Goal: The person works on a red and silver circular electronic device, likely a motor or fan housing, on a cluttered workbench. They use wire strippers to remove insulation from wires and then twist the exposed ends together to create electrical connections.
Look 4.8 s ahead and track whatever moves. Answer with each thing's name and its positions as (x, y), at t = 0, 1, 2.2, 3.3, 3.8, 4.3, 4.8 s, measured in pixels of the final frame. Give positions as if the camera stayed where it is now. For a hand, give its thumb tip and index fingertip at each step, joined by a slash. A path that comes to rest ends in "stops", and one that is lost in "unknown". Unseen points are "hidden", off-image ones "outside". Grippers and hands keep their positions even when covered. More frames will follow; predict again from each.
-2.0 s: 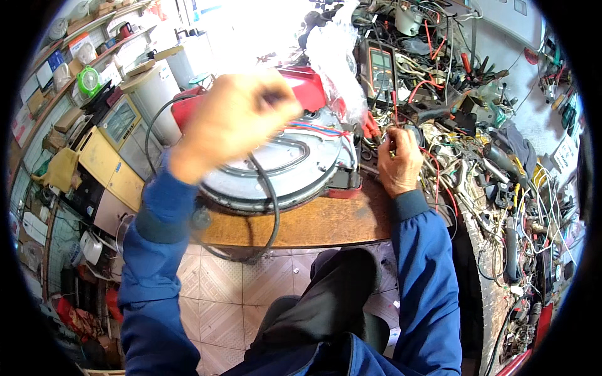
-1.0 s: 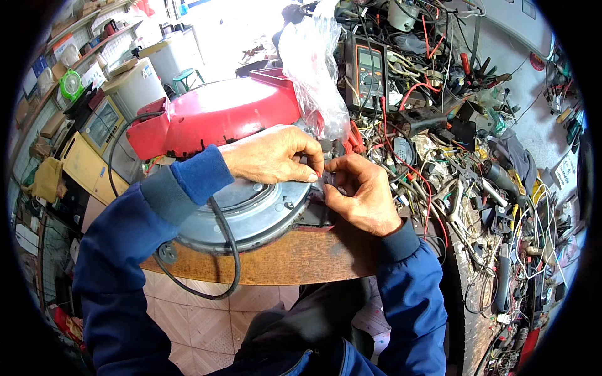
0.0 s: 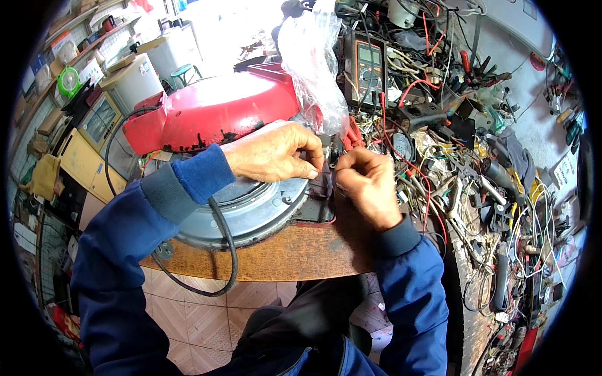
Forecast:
thin red wire: (322, 173) (321, 171) (316, 154) stops
left hand: (315, 178)/(315, 170) (314, 176)/(316, 169) (315, 148)/(312, 145) (312, 151)/(312, 151) stops
right hand: (342, 172)/(343, 173) (330, 171)/(334, 173) (326, 162)/(325, 165) stops

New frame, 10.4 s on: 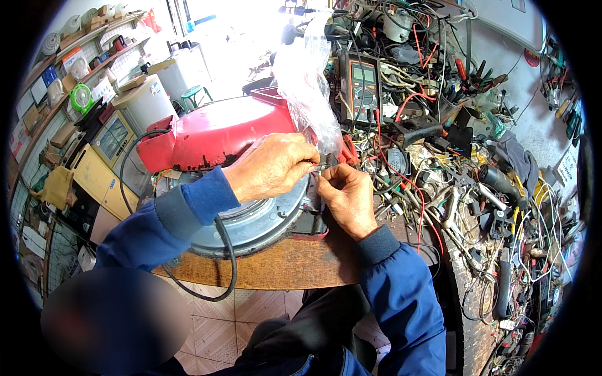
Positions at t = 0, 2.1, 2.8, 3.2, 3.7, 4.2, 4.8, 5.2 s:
right hand: (319, 182)/(322, 184) (319, 174)/(316, 178) (319, 169)/(313, 177) (320, 169)/(314, 177) (319, 170)/(314, 177) (320, 170)/(317, 177) stops

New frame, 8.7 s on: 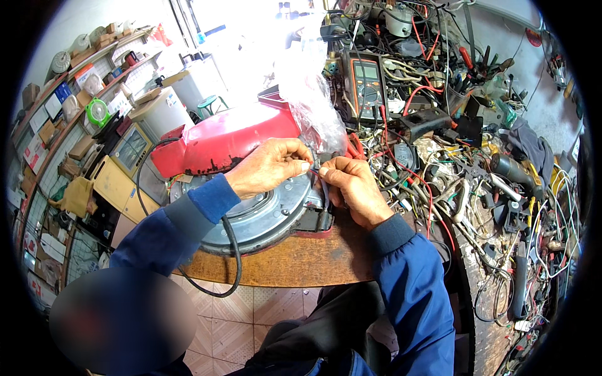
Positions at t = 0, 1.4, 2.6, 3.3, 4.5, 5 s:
left hand: (308, 169)/(312, 165) (308, 166)/(311, 164) (309, 169)/(312, 165) (310, 171)/(312, 167) (312, 166)/(324, 147) (314, 167)/(323, 152)

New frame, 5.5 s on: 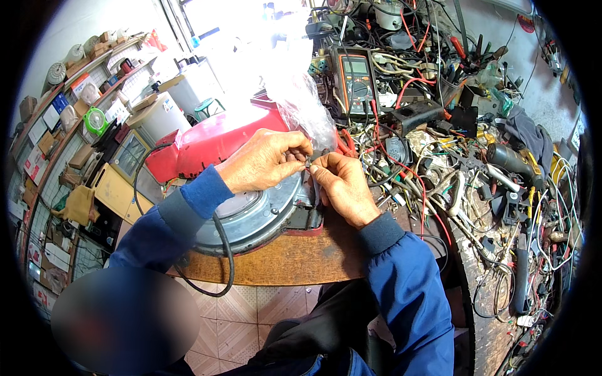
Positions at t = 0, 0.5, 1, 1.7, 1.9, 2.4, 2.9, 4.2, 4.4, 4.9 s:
left hand: (303, 166)/(308, 153) (303, 166)/(306, 156) (301, 168)/(315, 143) (299, 166)/(311, 147) (301, 165)/(311, 149) (300, 166)/(310, 150) (302, 166)/(311, 154) (307, 161)/(310, 157) stops
right hand: (313, 167)/(312, 176) (314, 169)/(313, 175) (314, 170)/(314, 174) (313, 173)/(314, 177) (312, 173)/(314, 177) (311, 173)/(317, 177) (313, 173)/(318, 177) (317, 172)/(318, 176) (316, 172)/(316, 176) (316, 165)/(317, 160)

